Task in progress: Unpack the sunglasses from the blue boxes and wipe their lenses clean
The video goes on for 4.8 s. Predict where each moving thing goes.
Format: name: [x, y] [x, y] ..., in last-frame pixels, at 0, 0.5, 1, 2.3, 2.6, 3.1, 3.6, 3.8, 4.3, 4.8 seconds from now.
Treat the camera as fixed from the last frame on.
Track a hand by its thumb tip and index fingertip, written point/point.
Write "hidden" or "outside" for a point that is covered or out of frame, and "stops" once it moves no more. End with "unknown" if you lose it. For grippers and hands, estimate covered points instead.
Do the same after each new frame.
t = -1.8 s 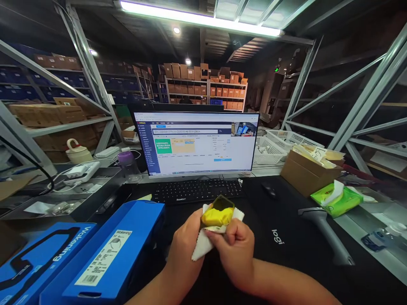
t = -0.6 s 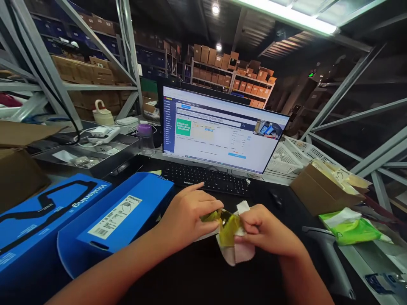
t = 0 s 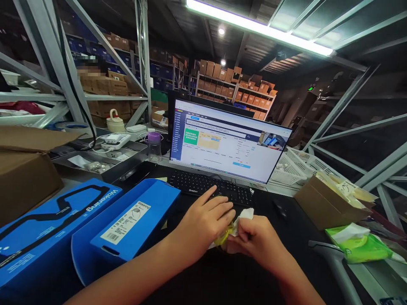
yellow sunglasses lens: [224, 235] [232, 200] [251, 203] [237, 238] [238, 238] [240, 239] [228, 199] [230, 205] [237, 219] [257, 200]
white lens wipe: [242, 222] [253, 218] [259, 221] [260, 228] [240, 245] [260, 248] [259, 229] [264, 234] stops
translucent white lens sleeve: [224, 239] [224, 239] [224, 239] [224, 239] [224, 239] [224, 239] [224, 239] [224, 239] [224, 239] [220, 225]
left hand: [227, 218]/[235, 214] [229, 229]/[232, 213] [226, 220]/[239, 218] [220, 242]/[231, 248] [225, 260]/[229, 261] [226, 244]/[234, 244] [221, 216]/[221, 211] [222, 220]/[224, 214] [227, 228]/[235, 202] [212, 230]/[211, 234]
right hand: [231, 231]/[250, 241] [236, 220]/[258, 241] [261, 203]/[274, 220] [250, 238]/[272, 228] [227, 264]/[251, 254] [264, 247]/[270, 229] [258, 234]/[255, 222] [264, 219]/[262, 196] [249, 226]/[242, 201] [268, 216]/[264, 195]

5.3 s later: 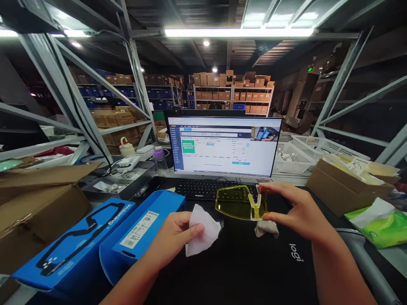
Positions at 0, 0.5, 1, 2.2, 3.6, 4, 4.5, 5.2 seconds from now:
yellow sunglasses lens: [242, 202] [238, 225] [240, 227] [234, 234] [221, 246] [228, 247] [228, 249] [217, 257]
translucent white lens sleeve: [202, 230] [189, 247] [189, 250] [178, 252] [192, 261] [204, 251] stops
left hand: [206, 226]/[206, 231] [200, 233]/[194, 248] [197, 232]/[196, 246] [195, 233]/[195, 254] [206, 250]/[199, 272] [204, 247]/[204, 269] [209, 250]/[211, 261] [207, 241]/[207, 256]
right hand: [263, 214]/[259, 186] [261, 227]/[252, 200] [263, 227]/[252, 202] [251, 227]/[239, 204] [232, 255]/[214, 227] [242, 245]/[225, 228] [240, 244]/[222, 234] [240, 256]/[214, 241]

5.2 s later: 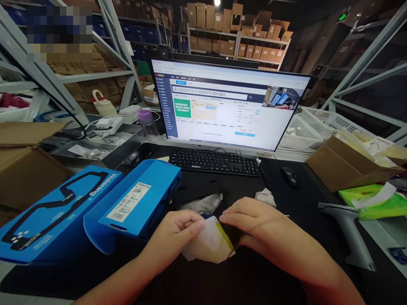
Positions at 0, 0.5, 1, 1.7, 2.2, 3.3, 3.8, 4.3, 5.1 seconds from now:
yellow sunglasses lens: [219, 238] [210, 237] [197, 228] [201, 231] [237, 224] [193, 233] [192, 225] [191, 224] [203, 220]
translucent white lens sleeve: [209, 241] [201, 243] [197, 227] [202, 228] [239, 222] [190, 232] [192, 225] [191, 224] [203, 220]
black Wakening glasses case: [200, 208] [200, 208] [200, 208] [200, 208] [200, 208] [200, 208] [185, 246] [191, 240] [215, 228]
left hand: [207, 221]/[206, 231] [201, 214]/[201, 226] [194, 207]/[198, 215] [190, 208]/[195, 213] [203, 221]/[207, 205] [189, 261]/[188, 250] [191, 251]/[183, 239] [185, 249]/[181, 232] [198, 240]/[197, 197]
right hand: [244, 235]/[217, 223] [230, 243]/[220, 191] [202, 236]/[221, 186] [221, 214]/[217, 214] [248, 211]/[244, 204] [212, 227]/[203, 234] [211, 231]/[199, 209] [212, 261]/[198, 209] [232, 254]/[214, 208]

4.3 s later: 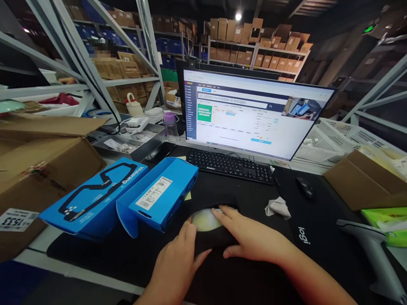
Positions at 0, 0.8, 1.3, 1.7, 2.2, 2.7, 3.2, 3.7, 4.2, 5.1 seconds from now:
yellow sunglasses lens: [206, 221] [219, 219] hidden hidden hidden hidden hidden hidden hidden hidden
translucent white lens sleeve: [206, 220] [219, 219] hidden hidden hidden hidden hidden hidden hidden hidden
black Wakening glasses case: [211, 233] [242, 225] [244, 216] [232, 220] [228, 216] [250, 231] [237, 203] [237, 217] [248, 240] [251, 210]
left hand: [200, 244]/[196, 227] [212, 237]/[213, 196] [204, 227]/[202, 202] [200, 234]/[199, 208] [199, 233]/[196, 207] [208, 246]/[225, 217] [207, 205]/[178, 177] [221, 228]/[208, 193] [214, 243]/[229, 203] [138, 210]/[130, 199]
right hand: [226, 258]/[214, 208] [246, 255]/[229, 208] [253, 233]/[246, 211] [239, 225]/[230, 206] [243, 216]/[236, 217] [243, 225]/[251, 236] [249, 203]/[242, 215] [249, 214]/[245, 231] [263, 183]/[258, 187] [270, 187]/[270, 166]

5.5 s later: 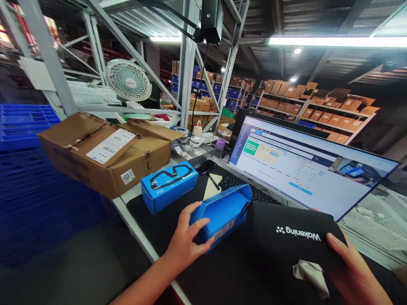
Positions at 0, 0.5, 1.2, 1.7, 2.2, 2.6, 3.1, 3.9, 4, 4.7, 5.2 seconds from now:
black Wakening glasses case: [296, 236] [308, 240] [239, 228] [229, 231] hidden hidden hidden hidden hidden hidden hidden
blue Wakening sunglasses box: [221, 216] [237, 220] [235, 213] [244, 221] [235, 238] [227, 260] [231, 248] [224, 220] [222, 218] [201, 190] [197, 182]
blue Wakening sunglasses box: [169, 184] [169, 184] [169, 184] [169, 184] [169, 184] [169, 184] [169, 184] [169, 184] [169, 184] [132, 190] [186, 213]
left hand: [207, 234]/[207, 220] [207, 204]/[220, 195] [209, 201]/[209, 183] [213, 201]/[213, 184] [202, 223]/[205, 205] [200, 265]/[196, 231] [180, 282]/[195, 233] [186, 200]/[181, 178] [181, 197]/[171, 175] [100, 192]/[89, 182] [160, 227]/[158, 186]
right hand: [324, 227]/[314, 212] [341, 235]/[329, 214] [261, 230]/[273, 215] [251, 232]/[259, 247] [273, 277]/[280, 233] [259, 283]/[256, 254] [269, 301]/[264, 235] [247, 225]/[246, 210] [244, 223]/[242, 210] [218, 182]/[212, 192] [238, 195]/[234, 181]

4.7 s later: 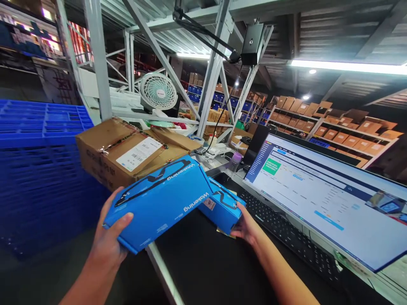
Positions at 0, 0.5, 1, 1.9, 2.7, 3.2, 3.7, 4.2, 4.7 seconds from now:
blue Wakening sunglasses box: [221, 208] [216, 198] stops
blue Wakening sunglasses box: [159, 203] [212, 236] [257, 293] outside outside outside outside outside outside
black Wakening glasses case: hidden hidden hidden [251, 255] [250, 266] [260, 276] outside outside outside
left hand: [134, 205]/[120, 190] [190, 253]/[185, 202] outside/[246, 244] [231, 250]/[225, 225] [226, 266]/[227, 230] [223, 263]/[226, 231] [223, 280]/[228, 237] outside/[228, 262] outside/[234, 288]
right hand: [239, 202]/[230, 210] [273, 226]/[261, 205] outside/[285, 279] outside [277, 276]/[274, 262] [296, 280]/[299, 291] outside outside outside

